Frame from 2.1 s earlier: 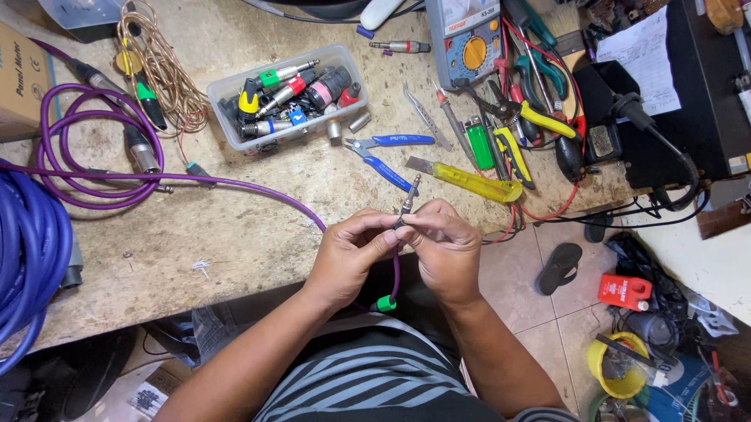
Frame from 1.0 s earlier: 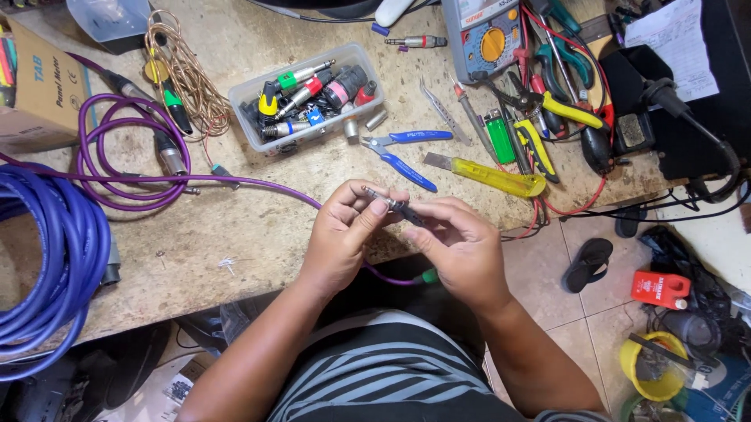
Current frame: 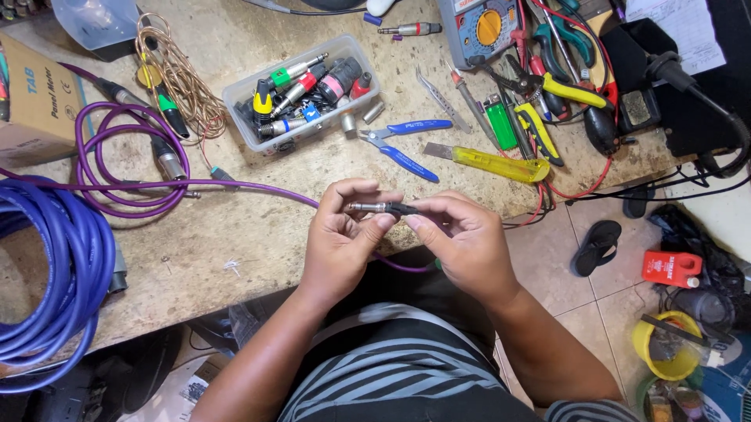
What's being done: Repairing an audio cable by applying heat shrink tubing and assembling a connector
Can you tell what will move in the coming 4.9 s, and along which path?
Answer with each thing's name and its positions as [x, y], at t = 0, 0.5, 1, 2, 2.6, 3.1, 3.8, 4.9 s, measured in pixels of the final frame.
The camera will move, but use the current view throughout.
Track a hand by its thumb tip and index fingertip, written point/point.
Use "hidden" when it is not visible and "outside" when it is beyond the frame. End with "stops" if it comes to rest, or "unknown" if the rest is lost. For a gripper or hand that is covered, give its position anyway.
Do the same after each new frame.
purple audio cable with jack plug: [393, 209] [399, 219] [397, 217] [399, 221] [397, 224] [390, 227] [379, 236] [406, 229]
left hand: [389, 216]/[374, 189] [390, 226]/[396, 211] [382, 228]/[391, 216] [384, 225]/[388, 221] [381, 224]/[387, 220] [378, 231]/[388, 222] [375, 239]/[382, 230] [409, 228]/[404, 217]
right hand: [409, 218]/[410, 206] [413, 222]/[401, 207] [412, 219]/[398, 213] [411, 227]/[413, 214] [405, 231]/[402, 217] [403, 229]/[394, 223] [399, 242]/[388, 240] [417, 238]/[414, 227]

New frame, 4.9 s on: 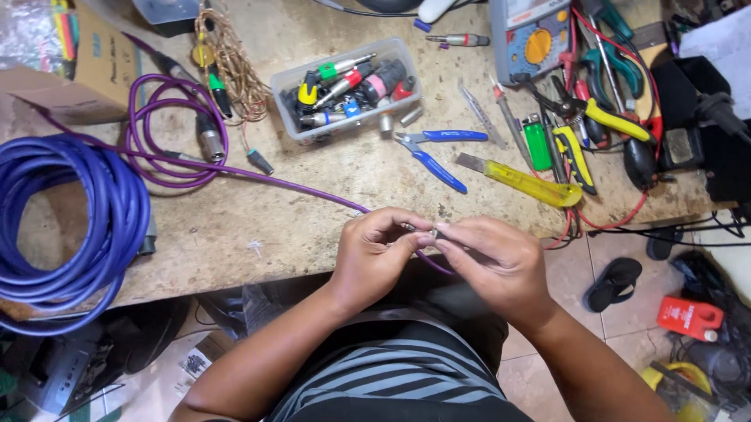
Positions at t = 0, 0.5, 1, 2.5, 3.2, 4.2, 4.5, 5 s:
purple audio cable with jack plug: [431, 234] [422, 228] [424, 227] [417, 215] [409, 228] [483, 233] [488, 241] [474, 210]
silver metal connector barrel: [412, 115] [412, 115] [412, 115] [412, 115] [412, 115] hidden hidden [420, 158]
left hand: [433, 234]/[429, 222] [409, 223]/[413, 215] [417, 224]/[416, 215] [404, 207]/[402, 204] [406, 229]/[405, 222] [433, 104]/[430, 90] [446, 102]/[434, 106] [422, 160]/[420, 149]
right hand: [440, 245]/[439, 233] [427, 236]/[433, 225] [426, 235]/[431, 226] [430, 226]/[428, 212] [413, 239]/[411, 227] [473, 234]/[474, 223] [479, 244]/[480, 235] [464, 208]/[469, 199]

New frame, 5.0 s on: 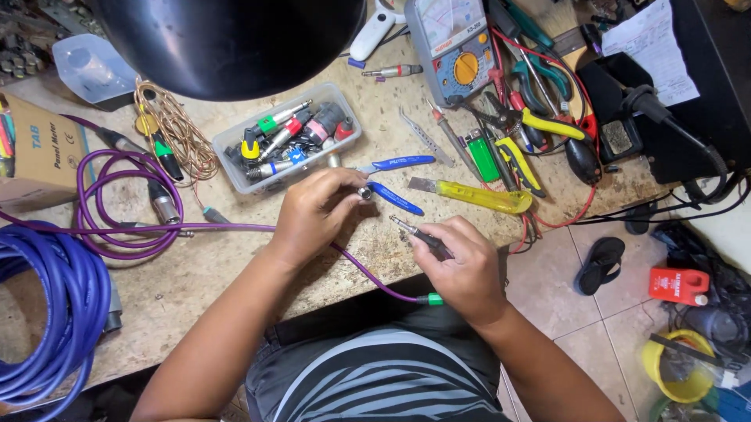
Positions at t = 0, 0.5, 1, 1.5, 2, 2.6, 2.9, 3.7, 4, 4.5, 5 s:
purple audio cable with jack plug: [422, 237] [412, 226] [420, 226] [418, 212] [411, 219] [413, 226] [414, 226] stops
silver metal connector barrel: [365, 193] [360, 192] [356, 195] [359, 195] [352, 195] [352, 202] [355, 197] stops
right hand: [413, 235]/[416, 227] [404, 225]/[404, 219] [411, 225]/[413, 218] [412, 222]/[415, 202] [406, 223]/[408, 213] [409, 230]/[412, 222] [408, 229]/[414, 223] [412, 224]/[411, 215] [412, 226]/[413, 217] stops

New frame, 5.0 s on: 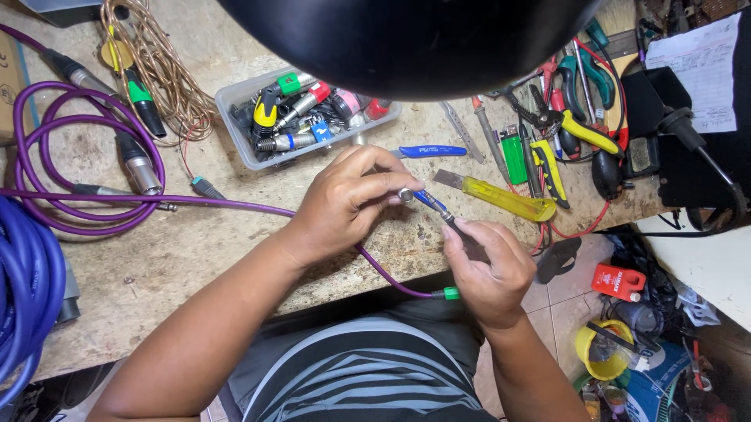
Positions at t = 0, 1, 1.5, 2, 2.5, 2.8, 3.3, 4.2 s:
purple audio cable with jack plug: [453, 225] [443, 224] [441, 222] [439, 222] [442, 217] [447, 201] [446, 233] [389, 238]
silver metal connector barrel: [406, 196] hidden hidden hidden hidden [353, 147] [334, 160] [359, 218]
left hand: [409, 195]/[420, 185] [352, 117]/[339, 140] [337, 36]/[323, 51] [311, 58]/[301, 60] [338, 95]/[327, 86] [354, 130]/[359, 114] [340, 165]/[342, 140] [347, 211]/[366, 206]
right hand: [444, 225]/[457, 224] [434, 224]/[446, 218] [433, 224]/[445, 218] [431, 222]/[441, 217] [435, 220]/[445, 210] [445, 211]/[458, 199] [441, 241]/[460, 239] [392, 254]/[400, 243]

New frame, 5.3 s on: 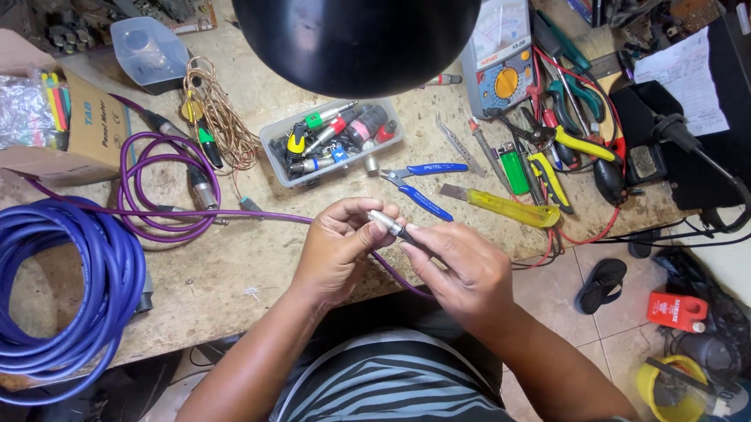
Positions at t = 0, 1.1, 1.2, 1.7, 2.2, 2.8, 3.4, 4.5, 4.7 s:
purple audio cable with jack plug: [405, 234] [408, 242] [407, 242] [410, 245] [414, 248] [416, 248] [417, 242] [449, 225] [447, 223]
silver metal connector barrel: [384, 222] [390, 229] [389, 228] [388, 236] [392, 235] [398, 237] [396, 229] [409, 200] [406, 198]
left hand: [385, 222]/[380, 206] [393, 226]/[389, 216] [394, 227]/[389, 215] [390, 236]/[383, 224] [394, 237]/[388, 222] [398, 237]/[396, 228] [393, 223]/[392, 220] [399, 191]/[414, 185] [396, 189]/[409, 188]
right hand: [404, 244]/[406, 234] [414, 256]/[414, 246] [414, 257]/[413, 247] [414, 255]/[414, 243] [416, 256]/[418, 246] [419, 258]/[419, 248] [416, 251]/[419, 239] [444, 226]/[449, 220] [441, 224]/[448, 218]

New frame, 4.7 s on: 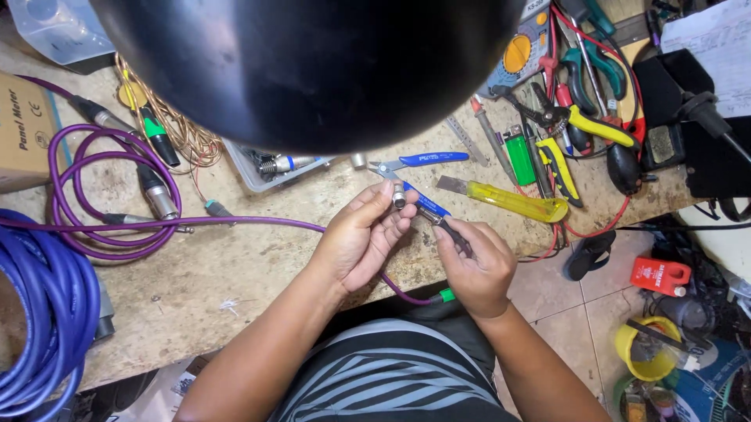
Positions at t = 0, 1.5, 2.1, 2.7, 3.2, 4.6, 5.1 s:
purple audio cable with jack plug: [445, 226] [439, 223] [439, 225] [437, 221] [440, 219] [413, 217] [414, 225]
left hand: [387, 187]/[402, 183] [383, 173]/[395, 179] [378, 169]/[388, 183] [380, 171]/[387, 188] [374, 180]/[387, 174] [395, 200]/[400, 182] [402, 209]/[402, 193]
right hand: [439, 228]/[446, 222] [436, 225]/[444, 222] [437, 226]/[443, 223] [436, 223]/[437, 214] [433, 223]/[439, 211] [410, 226]/[411, 216] [412, 234]/[408, 227]

